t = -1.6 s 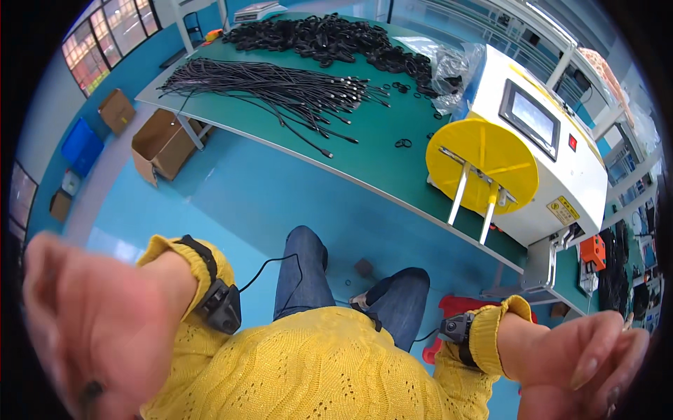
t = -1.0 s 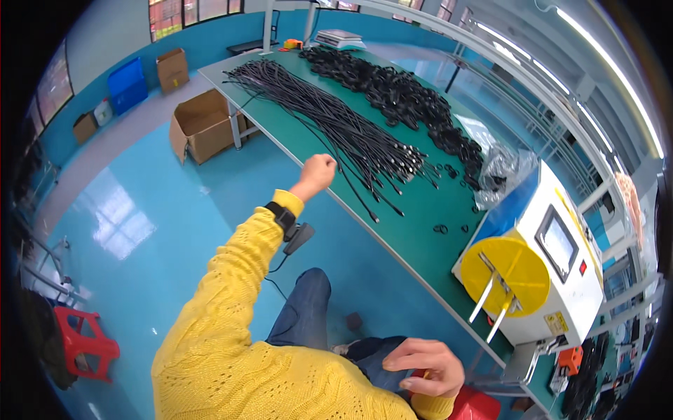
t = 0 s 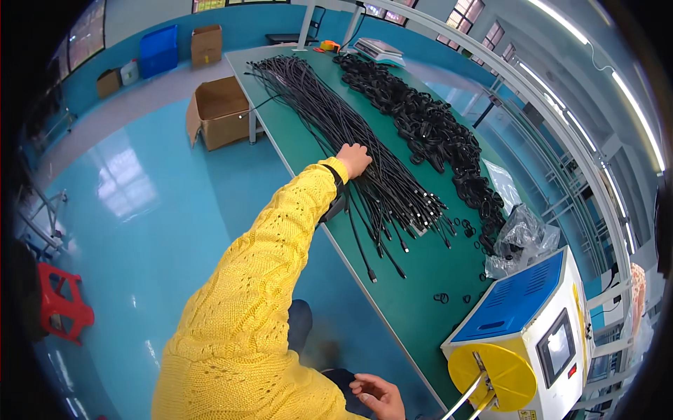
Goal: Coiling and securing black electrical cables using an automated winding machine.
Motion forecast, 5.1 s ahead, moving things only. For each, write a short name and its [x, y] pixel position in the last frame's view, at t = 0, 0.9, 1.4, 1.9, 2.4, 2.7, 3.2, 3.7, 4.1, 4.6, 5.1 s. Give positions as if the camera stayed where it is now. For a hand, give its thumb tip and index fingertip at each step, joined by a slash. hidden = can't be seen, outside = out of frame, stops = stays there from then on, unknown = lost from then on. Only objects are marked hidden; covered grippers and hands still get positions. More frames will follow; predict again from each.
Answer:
black cable: hidden [327, 315] [335, 359] [412, 366] [400, 353] [395, 353] [462, 386] [469, 401] [471, 403] [469, 400] [463, 406]
left hand: [359, 165]/[364, 162] [352, 359]/[357, 357] outside [475, 400]/[479, 396] [475, 375]/[478, 369] [461, 366]/[467, 361] [454, 385]/[467, 380] [446, 397]/[464, 391] [460, 416]/[480, 411] [461, 408]/[483, 380] [455, 409]/[463, 400]
right hand: [361, 396]/[358, 378] [398, 411]/[391, 397] outside [474, 414]/[483, 411] [466, 403]/[467, 402] [407, 414]/[408, 412] [376, 419]/[375, 418] outside/[391, 418] [446, 416]/[458, 413] [451, 408]/[492, 394] [452, 406]/[472, 402]

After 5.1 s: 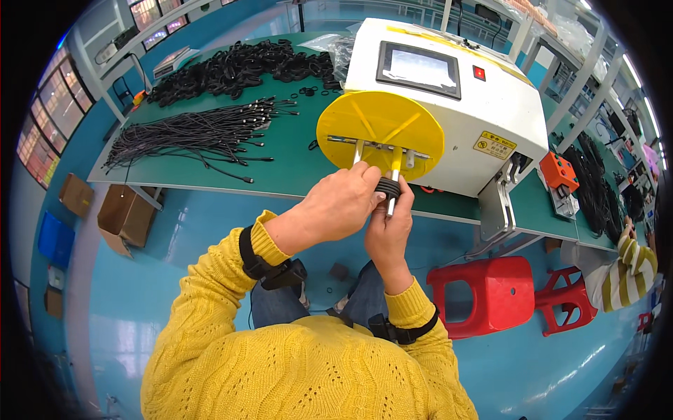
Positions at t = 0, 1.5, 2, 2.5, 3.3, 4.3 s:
black cable: [386, 187] [319, 272] [314, 268] [295, 263] [262, 169] [288, 156]
small black elastic band: [312, 146] [312, 146] [312, 146] [312, 146] [307, 149] [306, 160]
left hand: [376, 194]/[373, 181] [333, 277]/[333, 282] [324, 268]/[324, 277] [304, 280]/[300, 277] [277, 172]/[277, 174] [304, 159]/[302, 155]
right hand: [378, 196]/[395, 177] [326, 266]/[325, 256] [320, 259]/[317, 252] [298, 256]/[291, 251] [308, 154]/[312, 153] [312, 162]/[313, 162]

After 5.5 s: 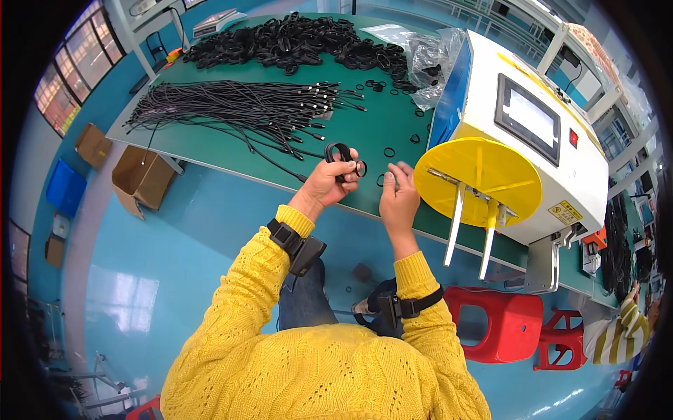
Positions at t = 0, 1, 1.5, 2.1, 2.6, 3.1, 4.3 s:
black cable: [339, 160] [373, 274] [380, 276] [371, 277] [367, 291] [368, 287] [366, 278]
small black elastic band: [361, 168] [406, 278] [377, 293] [372, 282] [367, 294] [368, 290] hidden
left hand: [353, 164]/[354, 156] [384, 294]/[383, 287] [382, 302]/[390, 291] [361, 268]/[388, 274] [367, 289]/[382, 292] [365, 281]/[379, 290] [370, 295]/[360, 289]
right hand: [385, 175]/[389, 169] [401, 285]/[400, 264] [377, 294]/[378, 271] [407, 268]/[406, 264] [381, 283]/[382, 271] [381, 279]/[383, 271] [355, 276]/[369, 275]

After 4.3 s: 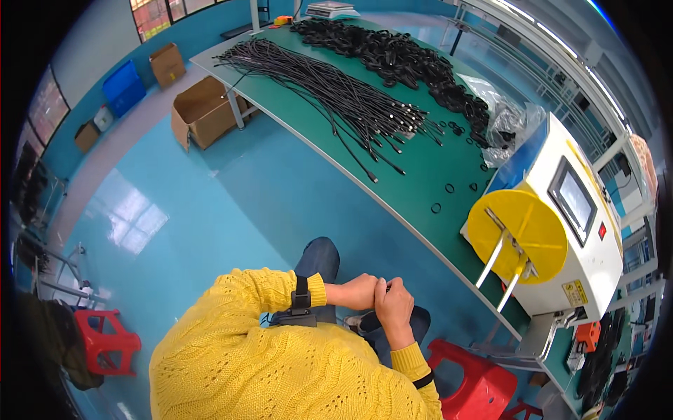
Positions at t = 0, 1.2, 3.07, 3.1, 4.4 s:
black cable: hidden [343, 147] [446, 224] [455, 226] [501, 269]
left hand: [381, 305]/[374, 296] [359, 163]/[368, 162] [484, 241]/[490, 232] [483, 242]/[490, 232] [488, 272]/[507, 251]
right hand: [379, 281]/[389, 286] [407, 295]/[424, 280] [462, 312]/[460, 319] [457, 314]/[454, 320] [488, 283]/[525, 275]

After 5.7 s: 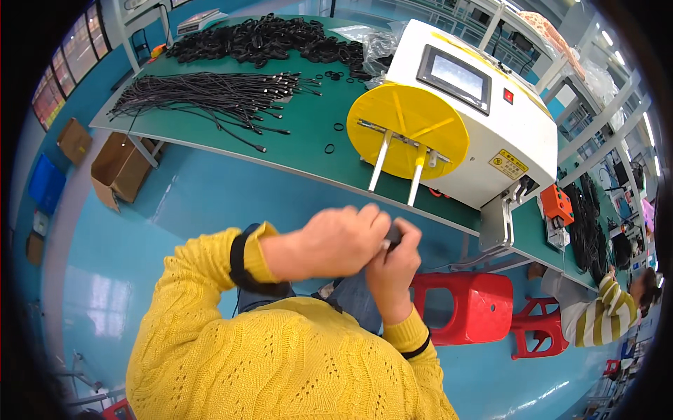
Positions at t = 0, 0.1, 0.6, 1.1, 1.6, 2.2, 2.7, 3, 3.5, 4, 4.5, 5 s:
black cable: [390, 236] [362, 245] [313, 252] [315, 259] [309, 249] [302, 247] [299, 247] [299, 243] [295, 250] [272, 195] [301, 216] [303, 220]
small black elastic band: [329, 148] [329, 148] [329, 148] [329, 148] [329, 148] [329, 148] [329, 148] [329, 148] [329, 148] [326, 152] [317, 222] [313, 235]
left hand: [380, 240]/[367, 229] [358, 258]/[346, 249] [324, 258]/[329, 258] [331, 269]/[326, 275] [317, 270]/[309, 273] [316, 247]/[312, 265] [305, 248]/[310, 260] [300, 249]/[307, 256] [302, 263]/[304, 266] [284, 203]/[285, 201] [313, 228]/[314, 228] [313, 229]/[311, 230]
right hand: [387, 230]/[402, 218] [364, 249]/[375, 236] [320, 250]/[322, 239] [319, 260]/[321, 249] [311, 247]/[309, 241] [306, 243]/[304, 237] [305, 243]/[301, 236] [305, 240]/[305, 235] [297, 244]/[296, 234] [320, 156]/[326, 151] [315, 225]/[317, 232] [319, 241]/[317, 242]

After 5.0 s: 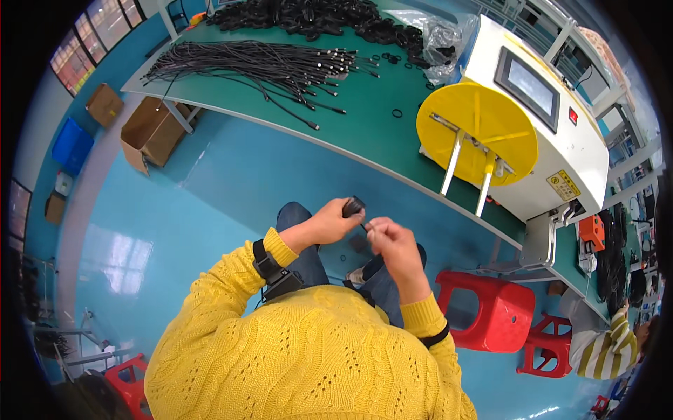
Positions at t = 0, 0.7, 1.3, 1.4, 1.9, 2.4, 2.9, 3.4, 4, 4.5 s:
black cable: [353, 208] [363, 216] [353, 211] [354, 212] [356, 222] hidden hidden hidden hidden hidden
black cable: hidden hidden hidden hidden hidden hidden hidden [230, 76] [321, 158] [355, 151]
small black elastic band: [364, 226] [358, 226] [353, 212] [354, 213] hidden hidden hidden hidden hidden hidden
left hand: [364, 218]/[361, 219] [363, 239]/[359, 232] [345, 201]/[372, 208] [349, 208]/[372, 212] [364, 245]/[361, 239] [316, 112]/[312, 113] [271, 81]/[275, 77] [267, 78]/[271, 75] [377, 194]/[392, 188] [435, 156]/[444, 147]
right hand: [370, 233]/[367, 233] [362, 231]/[362, 198] [386, 201]/[381, 208] [384, 194]/[378, 205] [342, 218]/[363, 221] [365, 264]/[369, 267] [368, 256]/[370, 260] [365, 256]/[367, 259] [446, 240]/[456, 224] [489, 192]/[495, 186]

